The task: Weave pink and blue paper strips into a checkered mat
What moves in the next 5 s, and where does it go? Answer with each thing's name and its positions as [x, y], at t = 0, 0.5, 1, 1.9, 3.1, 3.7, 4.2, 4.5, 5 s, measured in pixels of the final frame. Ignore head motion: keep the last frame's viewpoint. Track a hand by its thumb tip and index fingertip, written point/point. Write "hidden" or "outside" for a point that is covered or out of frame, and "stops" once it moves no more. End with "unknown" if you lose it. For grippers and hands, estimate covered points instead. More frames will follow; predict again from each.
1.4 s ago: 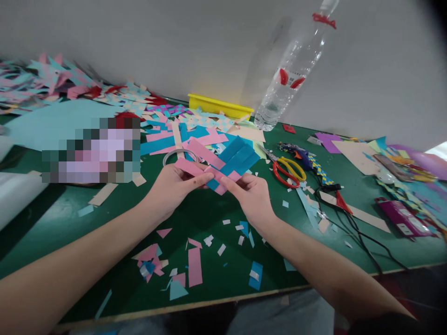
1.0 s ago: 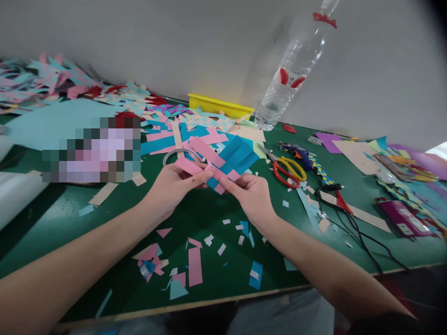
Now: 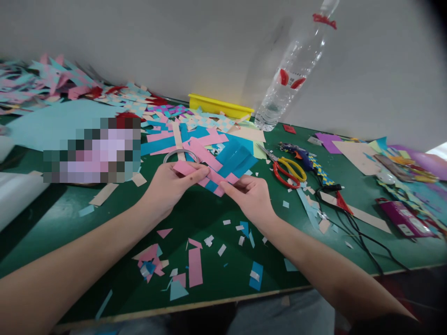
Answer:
right hand: [219, 183]/[221, 191] [219, 183]/[228, 195] [219, 182]/[227, 194] [219, 183]/[230, 195] [222, 182]/[221, 181] [223, 183]/[221, 180] [221, 183]/[223, 187] [224, 180]/[226, 184] [223, 181]/[223, 182]

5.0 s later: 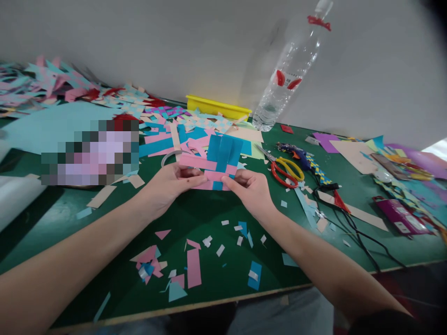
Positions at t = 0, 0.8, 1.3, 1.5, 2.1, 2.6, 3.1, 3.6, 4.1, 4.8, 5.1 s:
pink and blue woven paper mat: [217, 170] [212, 174] [212, 176] [214, 177] [215, 182] [217, 172] [217, 171] [215, 172] [209, 168] [212, 174] [211, 179]
left hand: [210, 178]/[203, 173] [204, 169]/[203, 170] [209, 176]/[208, 173] [210, 178]/[210, 175] [207, 178]/[208, 156] [199, 172]/[206, 167] [216, 182]/[215, 173] [217, 188]/[216, 173] [210, 173]/[208, 162] [211, 181]/[208, 175] [211, 182]/[208, 173]
right hand: [221, 182]/[220, 183] [228, 178]/[229, 159] [221, 183]/[221, 169] [218, 185]/[222, 175] [223, 181]/[223, 184] [236, 172]/[233, 176] [235, 175]/[229, 174] [231, 178]/[224, 178] [211, 204]/[215, 168] [224, 180]/[231, 156] [221, 180]/[223, 180]

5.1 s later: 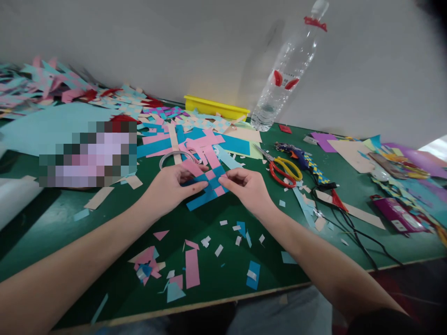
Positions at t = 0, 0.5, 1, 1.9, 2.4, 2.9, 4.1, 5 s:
pink and blue woven paper mat: [209, 180] [215, 170] [213, 175] [211, 170] [210, 171] [212, 173] [213, 173] [215, 170]
left hand: [209, 182]/[206, 173] [210, 175]/[208, 170] [209, 177]/[206, 176] [204, 172]/[202, 172] [206, 173]/[200, 170] stops
right hand: [219, 180]/[221, 180] [228, 170]/[228, 171] [223, 176]/[222, 177] [227, 173]/[223, 178] [226, 174]/[224, 182] [219, 181]/[225, 185] [222, 178]/[228, 186] [224, 175]/[227, 184]

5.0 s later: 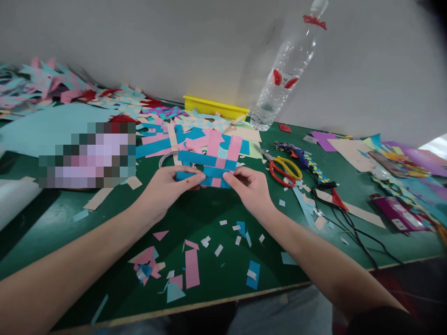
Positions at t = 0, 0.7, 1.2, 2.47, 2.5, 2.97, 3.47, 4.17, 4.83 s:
pink and blue woven paper mat: [214, 169] [213, 173] [212, 173] [214, 171] [214, 171] [212, 174] [211, 170] [212, 181] [215, 168]
right hand: [223, 175]/[226, 184] [222, 178]/[226, 187] [220, 179]/[225, 188] [223, 177]/[226, 186] [222, 177]/[226, 186] [220, 181]/[227, 188] [232, 171]/[229, 172] [230, 174]/[228, 179] [235, 171]/[236, 178]

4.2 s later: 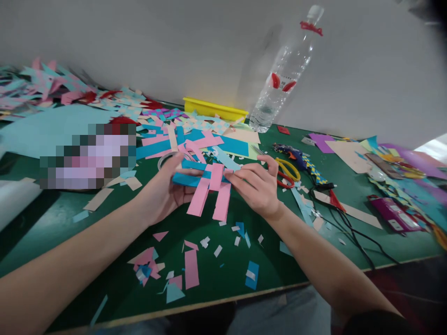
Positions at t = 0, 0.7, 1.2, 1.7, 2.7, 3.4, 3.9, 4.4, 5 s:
pink and blue woven paper mat: [212, 182] [214, 169] [204, 172] [197, 165] [198, 165] stops
scissors with red and yellow handles: [283, 170] [283, 170] [283, 170] [276, 166] [266, 159] [241, 177] stops
left hand: [188, 155]/[201, 173] [189, 154]/[190, 169] [197, 173]/[200, 172] [192, 165]/[191, 164] [193, 167]/[190, 164] [192, 165]/[189, 161] stops
right hand: [230, 176]/[227, 180] [234, 172]/[235, 179] [232, 169]/[225, 156] [283, 159]/[284, 153] [260, 171]/[271, 157] [244, 188]/[243, 169] stops

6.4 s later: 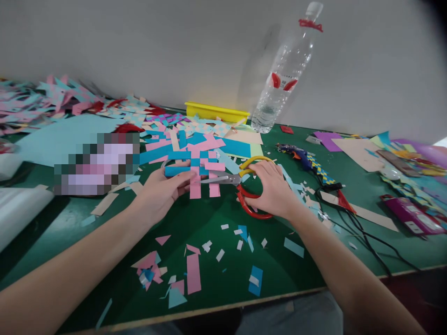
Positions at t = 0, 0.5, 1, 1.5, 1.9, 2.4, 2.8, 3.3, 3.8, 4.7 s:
scissors with red and yellow handles: [242, 181] [260, 167] [265, 168] [251, 171] [248, 172] [241, 181] stops
right hand: [243, 194]/[246, 171] [254, 174]/[248, 169] [270, 156]/[253, 181] [251, 183]/[257, 176] [244, 186]/[251, 167] [243, 192]/[244, 171] stops

